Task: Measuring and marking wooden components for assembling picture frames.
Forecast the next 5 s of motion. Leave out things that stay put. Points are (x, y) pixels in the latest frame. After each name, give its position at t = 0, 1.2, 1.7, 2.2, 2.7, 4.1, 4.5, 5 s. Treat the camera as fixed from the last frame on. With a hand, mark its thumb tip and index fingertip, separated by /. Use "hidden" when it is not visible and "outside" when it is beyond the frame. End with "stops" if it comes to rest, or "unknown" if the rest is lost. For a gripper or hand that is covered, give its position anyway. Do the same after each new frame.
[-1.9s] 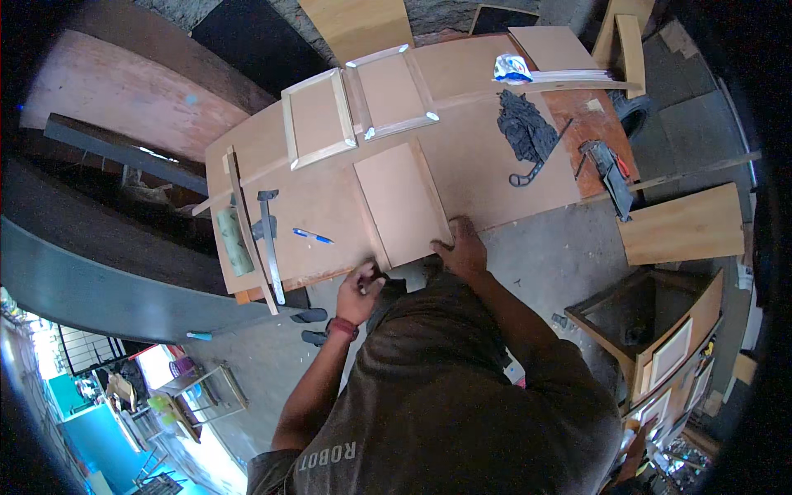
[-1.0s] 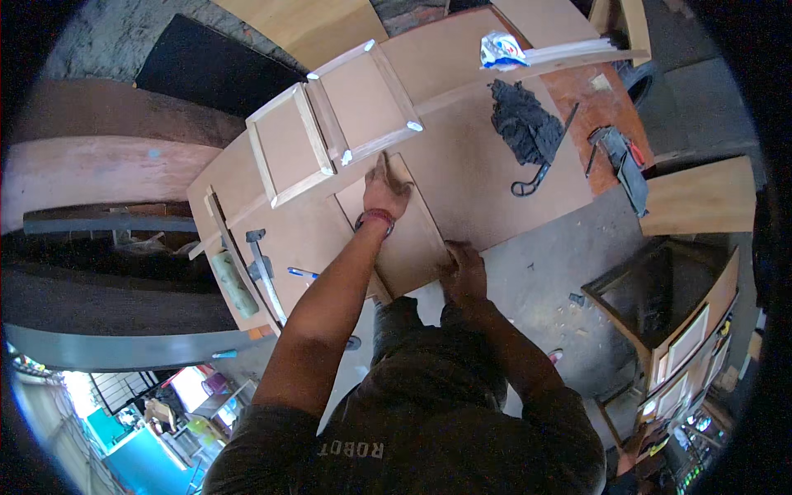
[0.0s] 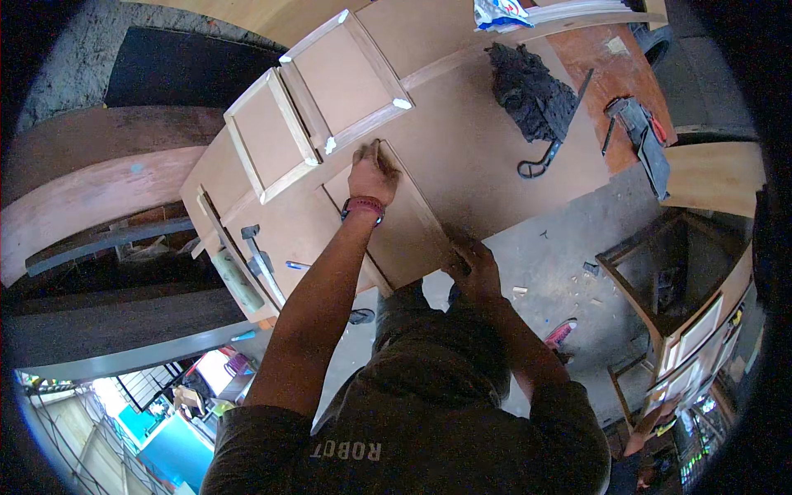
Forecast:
short wooden strip: (413, 202) (418, 200) (413, 202) (417, 201) (410, 201) (434, 184) (430, 187) (422, 194)
left hand: (394, 172)/(377, 140) (389, 168)/(373, 138) (387, 168)/(372, 137) (388, 165)/(375, 137) (389, 166)/(375, 137) (429, 283)/(417, 268) (454, 273)/(448, 265) (440, 256)/(443, 253)
right hand: (447, 266)/(453, 239) (447, 269)/(464, 251) (448, 266)/(456, 256) (450, 261)/(452, 254) (452, 262)/(452, 255) (468, 244)/(468, 243) (465, 242)/(465, 241) (463, 261)/(464, 249)

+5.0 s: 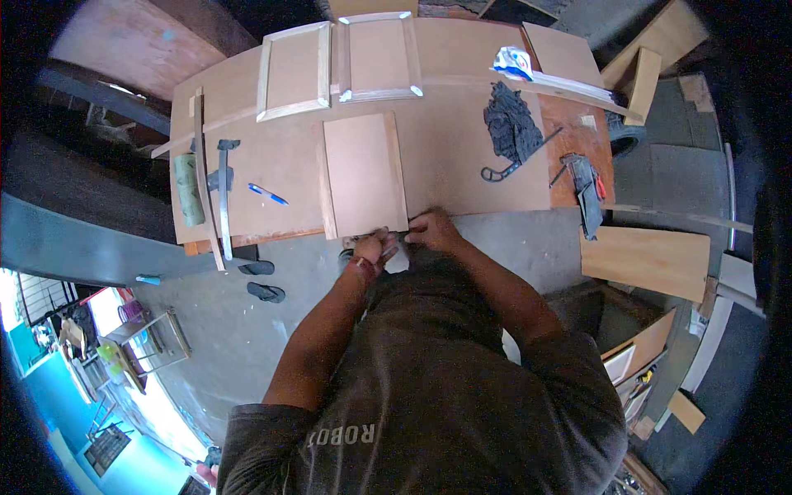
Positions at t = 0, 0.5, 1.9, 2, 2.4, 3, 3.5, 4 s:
left hand: (389, 231)/(392, 231) (384, 227)/(392, 231) (380, 230)/(388, 232) (385, 235)/(390, 236) (337, 258)/(338, 260) (314, 272)/(317, 268) (306, 266)/(307, 267) (301, 265)/(303, 267)
right hand: (411, 237)/(415, 229) (409, 236)/(412, 226) (409, 208)/(417, 200) (407, 204)/(415, 195) (414, 215)/(421, 192) (402, 233)/(417, 189) (401, 227)/(420, 205) (413, 218)/(417, 219)

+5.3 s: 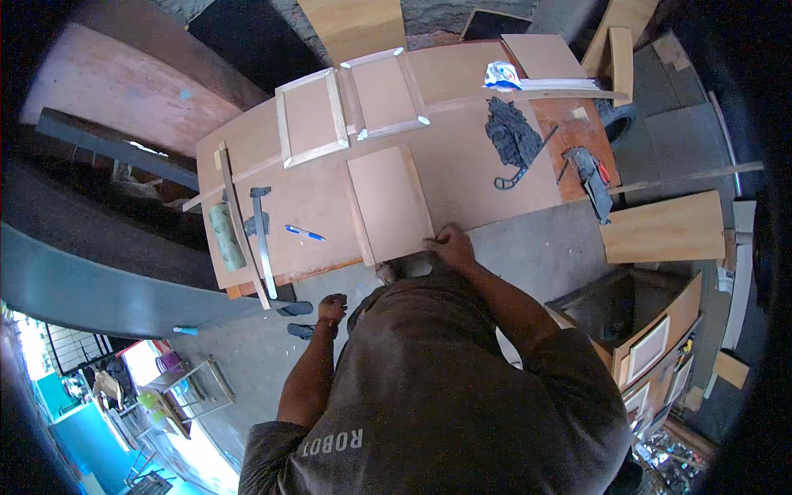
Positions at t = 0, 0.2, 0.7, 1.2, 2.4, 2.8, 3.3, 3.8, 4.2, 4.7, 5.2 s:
left hand: (343, 295)/(344, 296) (339, 297)/(342, 297) (340, 290)/(340, 289) (342, 295)/(343, 294) (417, 255)/(419, 252) stops

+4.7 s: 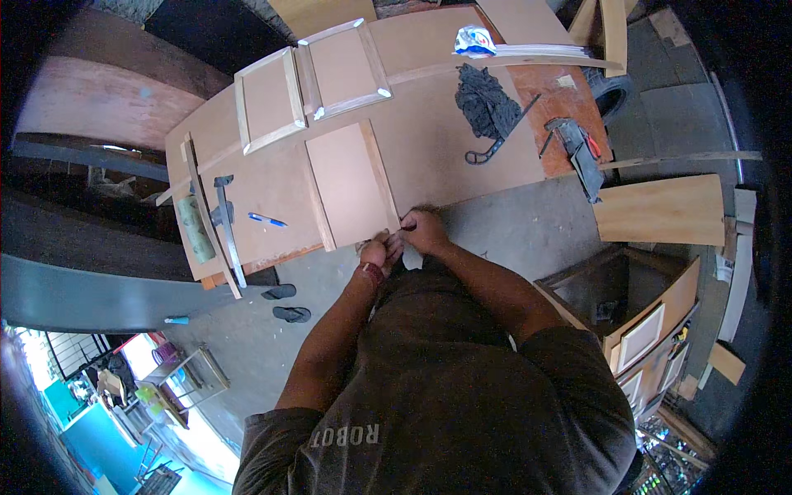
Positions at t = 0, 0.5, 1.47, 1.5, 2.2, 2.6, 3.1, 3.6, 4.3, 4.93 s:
long wooden strip: (204, 218) (204, 218) (204, 218) (204, 218) (204, 218) (204, 218) (204, 211) (174, 235) (157, 291) (172, 328)
short wooden strip: (380, 174) (381, 174) (379, 175) (377, 175) (353, 194) stops
left hand: (388, 233)/(393, 230) (388, 231)/(394, 230) (389, 235)/(394, 231) (388, 237)/(392, 233) (328, 275)/(328, 269) (272, 274)/(261, 278) (243, 269)/(248, 268) (260, 277)/(257, 270) (210, 317)/(202, 286) (161, 308)/(165, 296)
right hand: (401, 232)/(406, 224) (398, 235)/(406, 225) (401, 233)/(410, 223) (401, 232)/(410, 224) (400, 212)/(416, 211) (456, 204)/(467, 215) (468, 227)/(477, 236) (344, 191)/(348, 183) (252, 304)/(251, 277) (296, 292)/(298, 261)

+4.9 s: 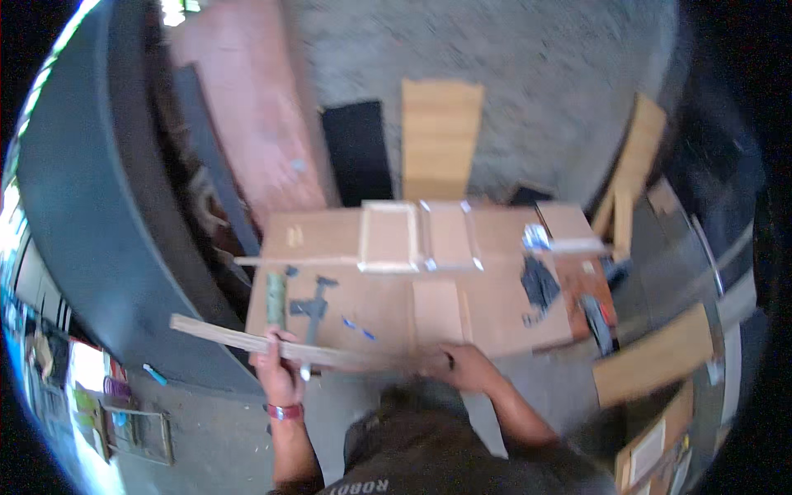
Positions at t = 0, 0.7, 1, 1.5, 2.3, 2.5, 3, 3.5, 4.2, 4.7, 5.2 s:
long wooden strip: (309, 354) (323, 328) (312, 338) (277, 339) (285, 342) (277, 346) (262, 323) (467, 303) (486, 360) (491, 366) (488, 359)
left hand: (270, 338)/(278, 331) (228, 339)/(225, 322) (219, 352)/(213, 333) (208, 347)/(193, 317) unknown
right hand: (427, 372)/(432, 351) (449, 313)/(452, 276) (440, 316)/(443, 280) (431, 326)/(441, 320) (434, 333)/(435, 315) (434, 335)/(434, 316) (409, 351)/(407, 329) (440, 332)/(439, 330) (508, 359)/(508, 361) (506, 369)/(507, 368) (501, 363)/(502, 365)

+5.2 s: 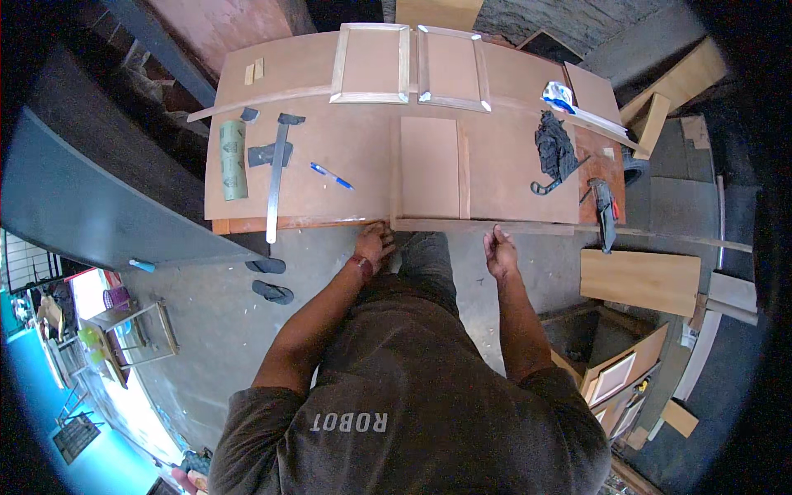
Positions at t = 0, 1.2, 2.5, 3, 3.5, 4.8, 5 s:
right hand: (497, 229)/(498, 231) (496, 228)/(495, 229) (494, 227)/(496, 232) (492, 227)/(494, 232) (491, 229)/(492, 231) (347, 188)/(350, 176) (350, 188)/(353, 179)

